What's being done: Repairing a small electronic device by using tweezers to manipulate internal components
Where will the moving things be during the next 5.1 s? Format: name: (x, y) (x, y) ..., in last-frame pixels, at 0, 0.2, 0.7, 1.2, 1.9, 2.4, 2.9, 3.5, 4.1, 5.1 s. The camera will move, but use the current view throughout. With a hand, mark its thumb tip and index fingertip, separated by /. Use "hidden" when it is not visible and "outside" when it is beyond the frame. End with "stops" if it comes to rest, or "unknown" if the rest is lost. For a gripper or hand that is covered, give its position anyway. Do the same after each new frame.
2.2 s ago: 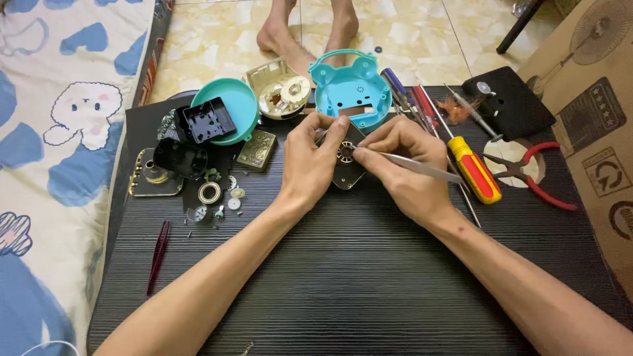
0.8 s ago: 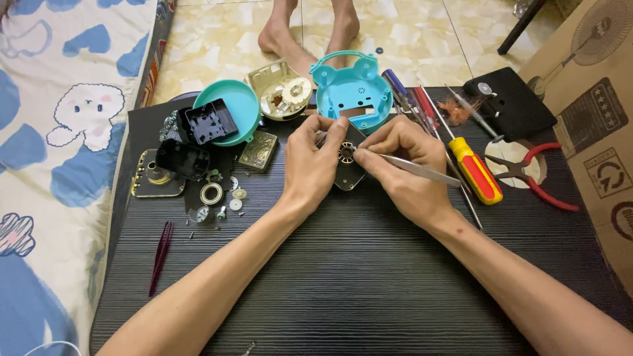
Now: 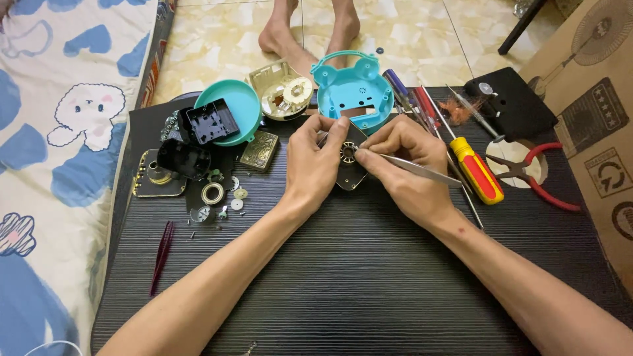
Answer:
black plate with round motor coil: (348, 154) (350, 155) (352, 153) (351, 161) (354, 163) (353, 163) (352, 163) (353, 163) (353, 163) (362, 144)
silver metal tweezers: (410, 166) (412, 164) (412, 164) (413, 163) (417, 160) (417, 160) (416, 157) (418, 156) (417, 158) (409, 175)
left hand: (346, 123)/(348, 134) (345, 122)/(348, 134) (346, 120)/(349, 131) (354, 129)/(356, 139) (358, 132)/(359, 143) (356, 131)/(358, 141) (354, 131)/(357, 142) (355, 133)/(357, 144) (356, 131)/(358, 142) (345, 120)/(349, 133)

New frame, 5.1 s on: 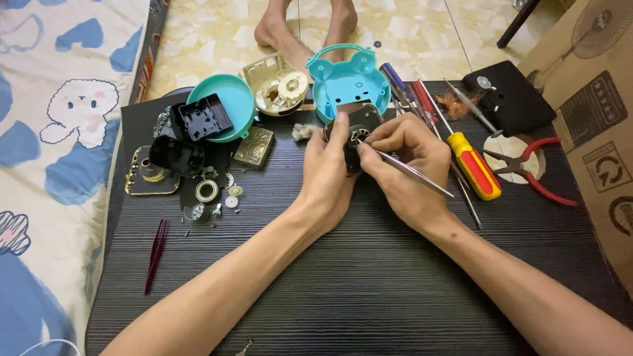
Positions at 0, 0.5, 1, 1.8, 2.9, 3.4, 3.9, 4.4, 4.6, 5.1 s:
silver metal tweezers: (405, 168) (398, 172) (400, 171) (399, 170) (395, 176) (395, 176) (397, 175) (398, 173) (401, 171) (406, 167)
left hand: (340, 112)/(344, 126) (331, 124)/(333, 134) (331, 121)/(348, 125) (330, 123)/(347, 125) (329, 123)/(344, 125) (332, 123)/(346, 125) (331, 122)/(347, 124) (334, 123)/(347, 122) (330, 126)/(344, 125) (334, 120)/(350, 124)

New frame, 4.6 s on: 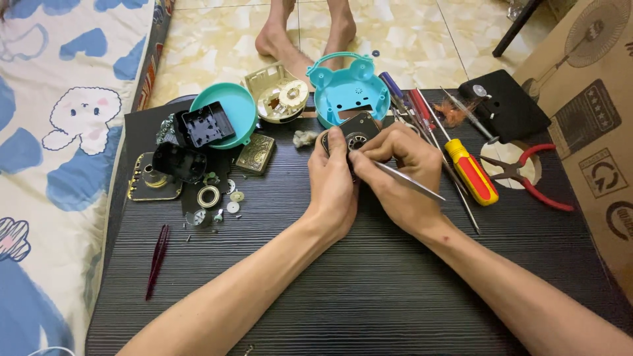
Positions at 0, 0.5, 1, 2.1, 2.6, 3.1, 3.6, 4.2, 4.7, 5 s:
black plate with round motor coil: (355, 141) (354, 146) (354, 150) (355, 148) (354, 152) stops
silver metal tweezers: (401, 176) (405, 172) (400, 172) (403, 165) (405, 161) (406, 162) (414, 155) (406, 162) stops
left hand: (331, 132)/(345, 131) (335, 126)/(351, 130) (340, 127)/(353, 137) (345, 127)/(356, 136) (342, 127)/(353, 137) (342, 127)/(353, 135) (345, 130)/(356, 136) (342, 126)/(352, 136) (342, 129)/(352, 135) (342, 131)/(351, 139)
right hand: (353, 153)/(366, 164) (357, 150)/(371, 158) (357, 147)/(370, 157) (353, 150)/(370, 156) (354, 151)/(369, 157) (353, 154)/(367, 159) (363, 143)/(375, 153) (354, 149)/(367, 158) stops

